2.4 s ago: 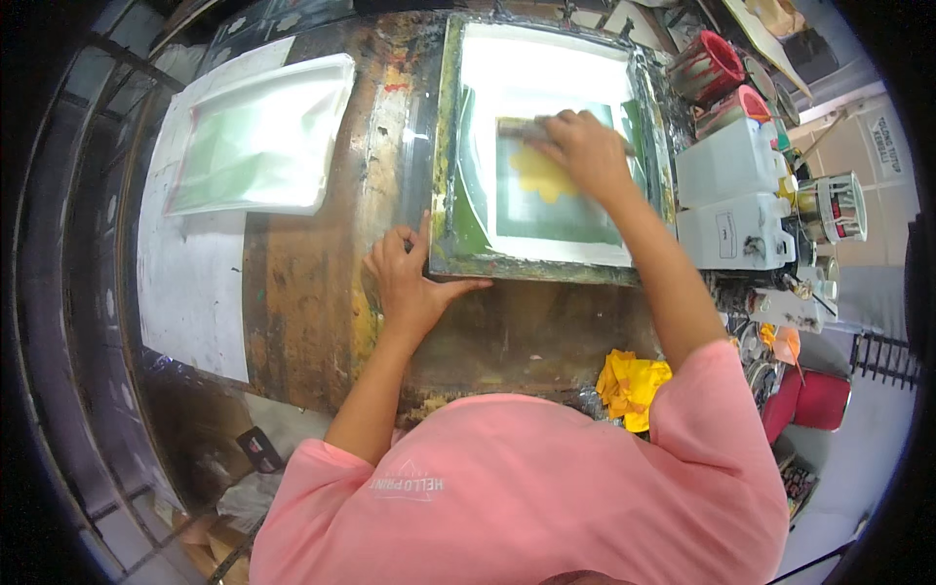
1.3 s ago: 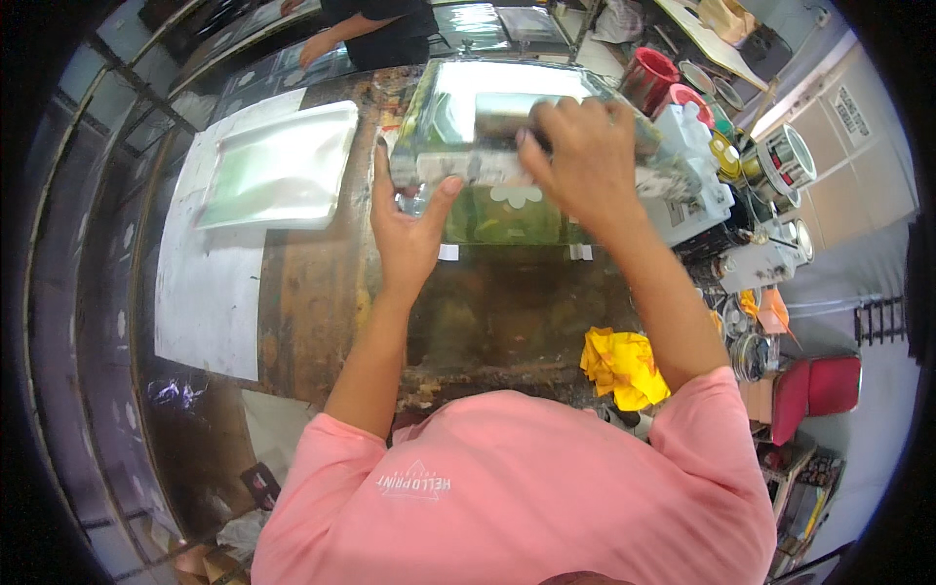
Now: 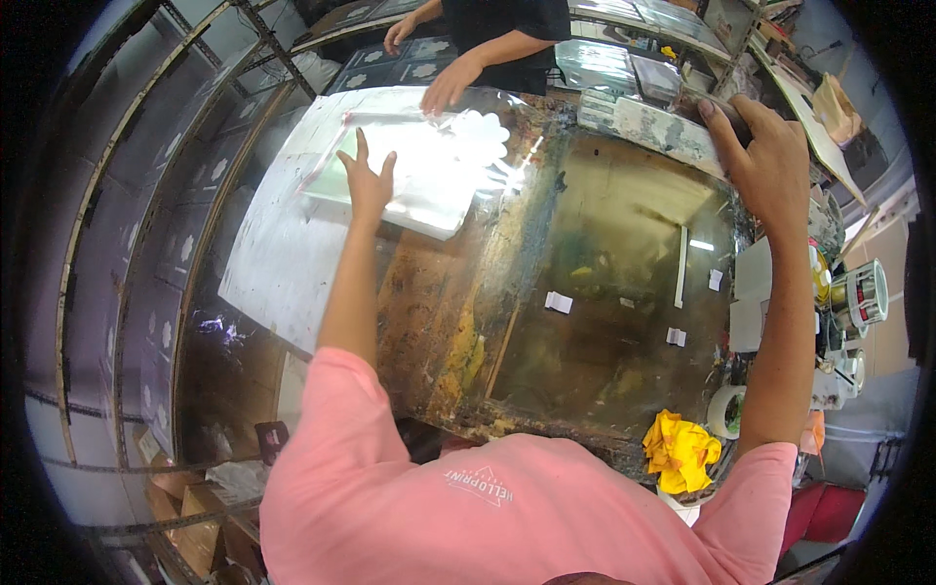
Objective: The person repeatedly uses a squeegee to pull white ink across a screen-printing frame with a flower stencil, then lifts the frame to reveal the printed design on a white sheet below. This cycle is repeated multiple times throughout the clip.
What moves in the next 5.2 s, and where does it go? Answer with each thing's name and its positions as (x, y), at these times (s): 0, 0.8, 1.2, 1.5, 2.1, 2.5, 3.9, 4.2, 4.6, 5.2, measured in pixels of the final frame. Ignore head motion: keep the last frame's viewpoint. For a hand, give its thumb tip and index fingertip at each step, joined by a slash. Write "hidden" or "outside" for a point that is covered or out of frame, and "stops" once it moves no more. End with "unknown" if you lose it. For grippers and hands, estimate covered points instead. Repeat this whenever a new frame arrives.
screen-printing frame with flower stencil: (673, 129) (687, 127) (696, 142) (700, 153) (688, 145) (692, 142) (644, 239) (639, 238) (641, 236) (678, 231)
wooden squeegee: (720, 116) (722, 106) hidden hidden hidden hidden (635, 318) (652, 231) (658, 193) (680, 268)
clear plastic sheet: (453, 143) (462, 67) hidden hidden hidden hidden hidden hidden hidden hidden
clear plastic sheet: hidden (506, 202) (612, 237) (615, 257) (621, 253) (625, 250) hidden hidden hidden (623, 308)
left hand: (392, 155)/(354, 131) (549, 240)/(536, 223) (655, 347)/(670, 278) (654, 367)/(671, 297) (661, 372)/(676, 302) (662, 369)/(674, 293) (568, 334)/(540, 265) (566, 339)/(541, 265) (571, 337)/(536, 259) (589, 279)/(543, 217)
right hand: (705, 113)/(731, 120) (702, 98)/(729, 118) (698, 95)/(725, 117) (699, 77)/(727, 96) (699, 87)/(728, 111) (698, 95)/(725, 118) (614, 328)/(629, 315) (629, 239)/(641, 229) (634, 194)/(645, 186) (650, 266)/(672, 255)

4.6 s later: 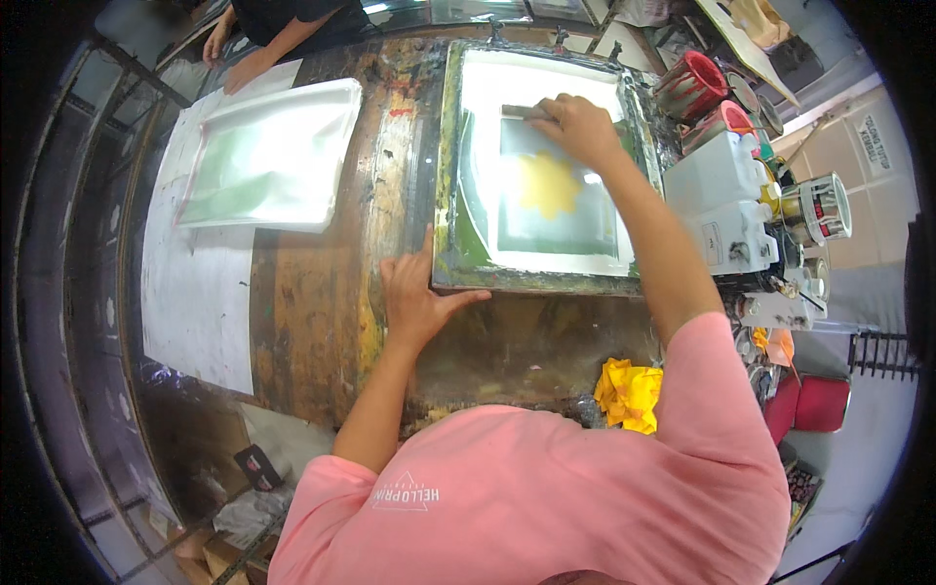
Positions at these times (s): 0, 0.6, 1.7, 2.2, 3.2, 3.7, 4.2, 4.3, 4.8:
screen-printing frame with flower stencil: (544, 171) (586, 165) (581, 37) (585, 32) (598, 59) (585, 68) (583, 52) (580, 49) (593, 61)
wooden squeegee: (559, 117) (596, 209) (650, 15) (638, 7) hidden hidden hidden hidden hidden
clear plastic sheet: hidden (532, 271) (353, 151) (307, 119) hidden hidden hidden hidden hidden
clear plastic sheet: hidden hidden hidden (252, 177) (581, 214) (577, 221) (553, 230) (549, 232) (540, 231)
left hand: (487, 300)/(426, 224) (482, 246)/(415, 181) (270, 180)/(254, 156) (304, 206)/(283, 184) (593, 302)/(582, 227) (609, 313)/(598, 238) stops
right hand: (530, 122)/(542, 112) (556, 215)/(583, 195) (599, 0)/(630, 15) outside/(632, 2) outside/(634, 13) outside/(639, 10) outside/(635, 17) outside/(637, 20) outside/(645, 33)

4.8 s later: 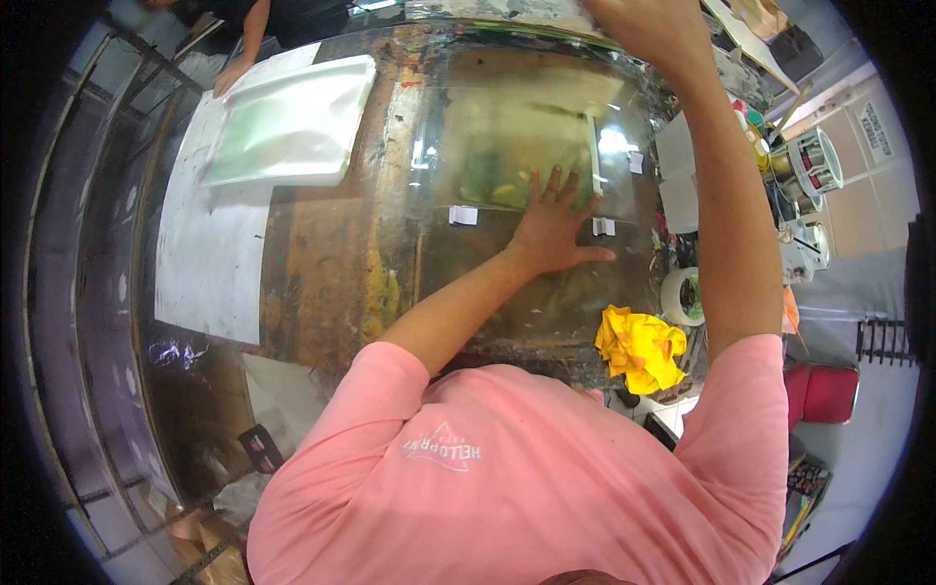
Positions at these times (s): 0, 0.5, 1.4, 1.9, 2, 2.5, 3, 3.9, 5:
screen-printing frame with flower stencil: (563, 15) (568, 25) (563, 28) (562, 30) (570, 39) (547, 132) (548, 139) (575, 97) outside
wooden squeegee: hidden hidden hidden hidden hidden (547, 218) (546, 77) (585, 107) outside
clear plastic sheet: (526, 149) (539, 152) (549, 159) (573, 168) (573, 168) (573, 168) (573, 168) (573, 168) (383, 96)
left hand: (608, 260)/(596, 190) (606, 261)/(595, 191) (601, 291)/(591, 209) (581, 217)/(545, 149) (529, 138)/(477, 105) (487, 247)/(435, 195) (484, 252)/(432, 187) (478, 148)/(414, 111) (303, 138)/(278, 110)
right hand: outside outside outside outside (558, 1)/(594, 7) (530, 230)/(545, 215) (520, 80)/(534, 75) (553, 111)/(582, 96) outside

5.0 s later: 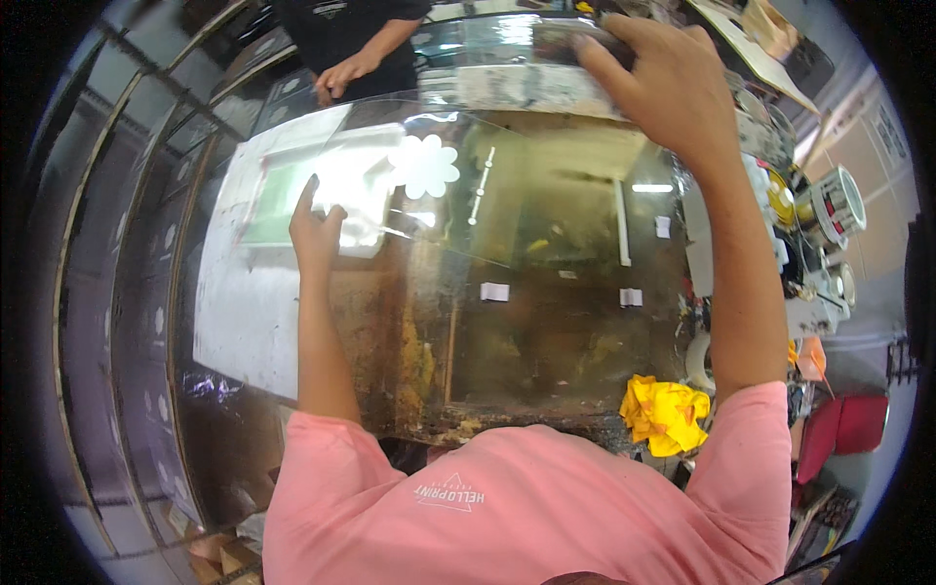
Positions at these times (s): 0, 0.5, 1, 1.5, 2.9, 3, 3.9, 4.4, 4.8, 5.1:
screen-printing frame with flower stencil: (563, 76) (585, 79) (573, 77) (596, 98) (576, 203) (574, 202) (577, 201) (599, 170) (592, 98) (599, 86)
wooden squeegee: (607, 44) (608, 53) (603, 53) (616, 61) (577, 290) (573, 293) (581, 220) (596, 171) (585, 52) (579, 36)
clear plastic sheet: (414, 168) (361, 152) (361, 152) hidden hidden hidden hidden hidden hidden hidden
clear plastic sheet: hidden (311, 203) (360, 190) (553, 209) hidden hidden hidden (583, 263) (574, 220) (599, 214)
left hand: (339, 207)/(313, 177) (366, 232)/(346, 208) (408, 209)/(400, 206) (615, 322)/(598, 246) (511, 314)/(467, 267) (514, 319)/(470, 270) (514, 314)/(461, 255) (501, 235)/(426, 183) (512, 306)/(463, 258) (509, 229)/(476, 193)
right hand: (580, 46)/(616, 44) (590, 54)/(622, 50) (580, 50)/(613, 36) (574, 50)/(612, 61) (558, 301)/(573, 284) (558, 306)/(569, 282) (554, 236)/(569, 217) (568, 179)/(599, 159) (568, 51)/(602, 61) (569, 32)/(603, 45)

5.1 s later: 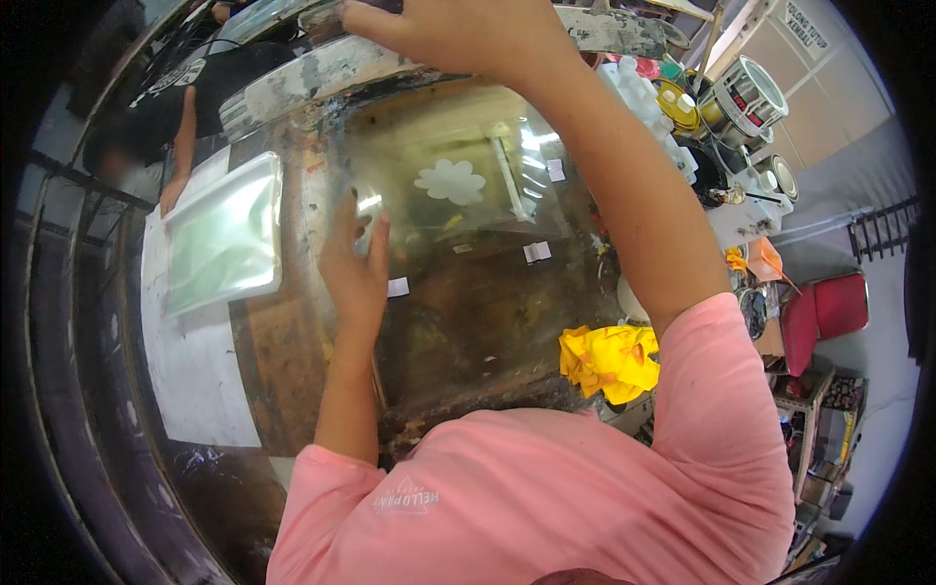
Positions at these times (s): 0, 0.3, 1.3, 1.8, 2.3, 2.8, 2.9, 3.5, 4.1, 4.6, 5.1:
screen-printing frame with flower stencil: (409, 51) (389, 64) (399, 75) (389, 53) (396, 56) (394, 59) (398, 61) (433, 165) (451, 178) (453, 175) (444, 147)
wooden squeegee: (373, 10) (393, 23) (408, 34) (409, 6) hidden hidden hidden (463, 203) (448, 145) (454, 152) (456, 162)
clear plastic sheet: (446, 183) (338, 184) (99, 252) (99, 252) hidden hidden hidden hidden hidden hidden hidden
clear plastic sheet: hidden hidden (210, 249) (336, 203) (434, 193) (446, 200) (447, 198) hidden hidden hidden (448, 249)
left hand: (386, 223)/(347, 197) (274, 239)/(246, 217) (245, 260)/(243, 252) (416, 250)/(386, 221) (544, 282)/(503, 209) (552, 285)/(510, 213) (552, 285)/(511, 214) (405, 269)/(352, 233) (425, 311)/(368, 269) (424, 305)/(359, 264) (370, 242)/(311, 212)
right hand: (352, 12)/(409, 7) (367, 27)/(433, 21) (380, 38)/(427, 18) (371, 25)/(426, 12) (360, 12)/(417, 5) (357, 8)/(424, 2) (361, 10)/(426, 10) (439, 221)/(459, 191) (422, 166)/(435, 147) (426, 172)/(437, 154) (426, 184)/(451, 152)

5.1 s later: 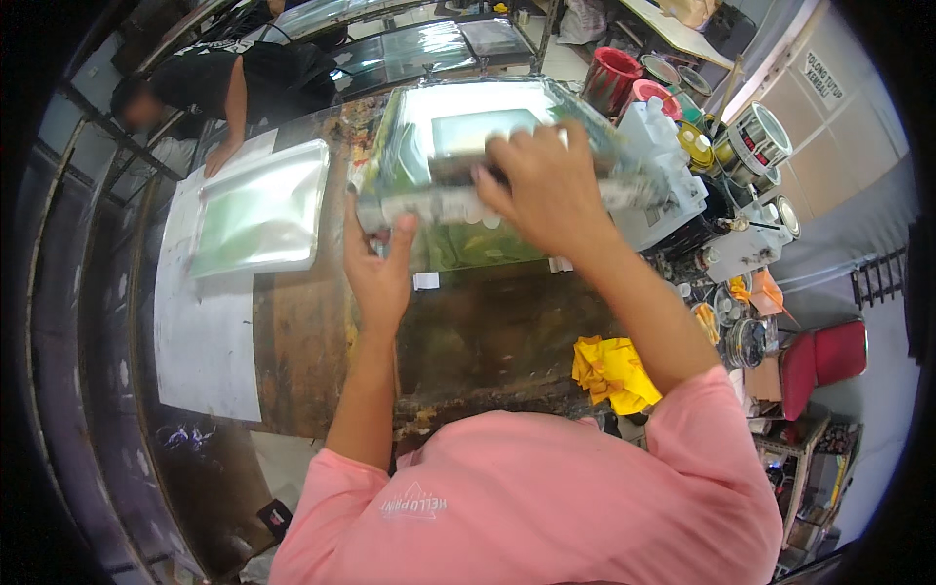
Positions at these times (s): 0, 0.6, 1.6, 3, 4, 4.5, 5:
screen-printing frame with flower stencil: (497, 154) (476, 56) (463, 53) (482, 64) (476, 67) stops
wooden squeegee: (507, 167) (474, 17) (480, 21) hidden hidden hidden hidden
clear plastic sheet: (490, 241) (486, 201) (293, 176) hidden hidden hidden hidden
left hand: (419, 226)/(363, 195) (462, 270)/(410, 235) (280, 235)/(254, 217) (578, 305)/(546, 232) (578, 298)/(543, 229) (573, 297)/(531, 228) (574, 296)/(534, 231)
right hand: (479, 181)/(503, 158) (453, 12)/(494, 20) (464, 21)/(504, 21) (450, 12)/(498, 24) (455, 19)/(499, 30) stops

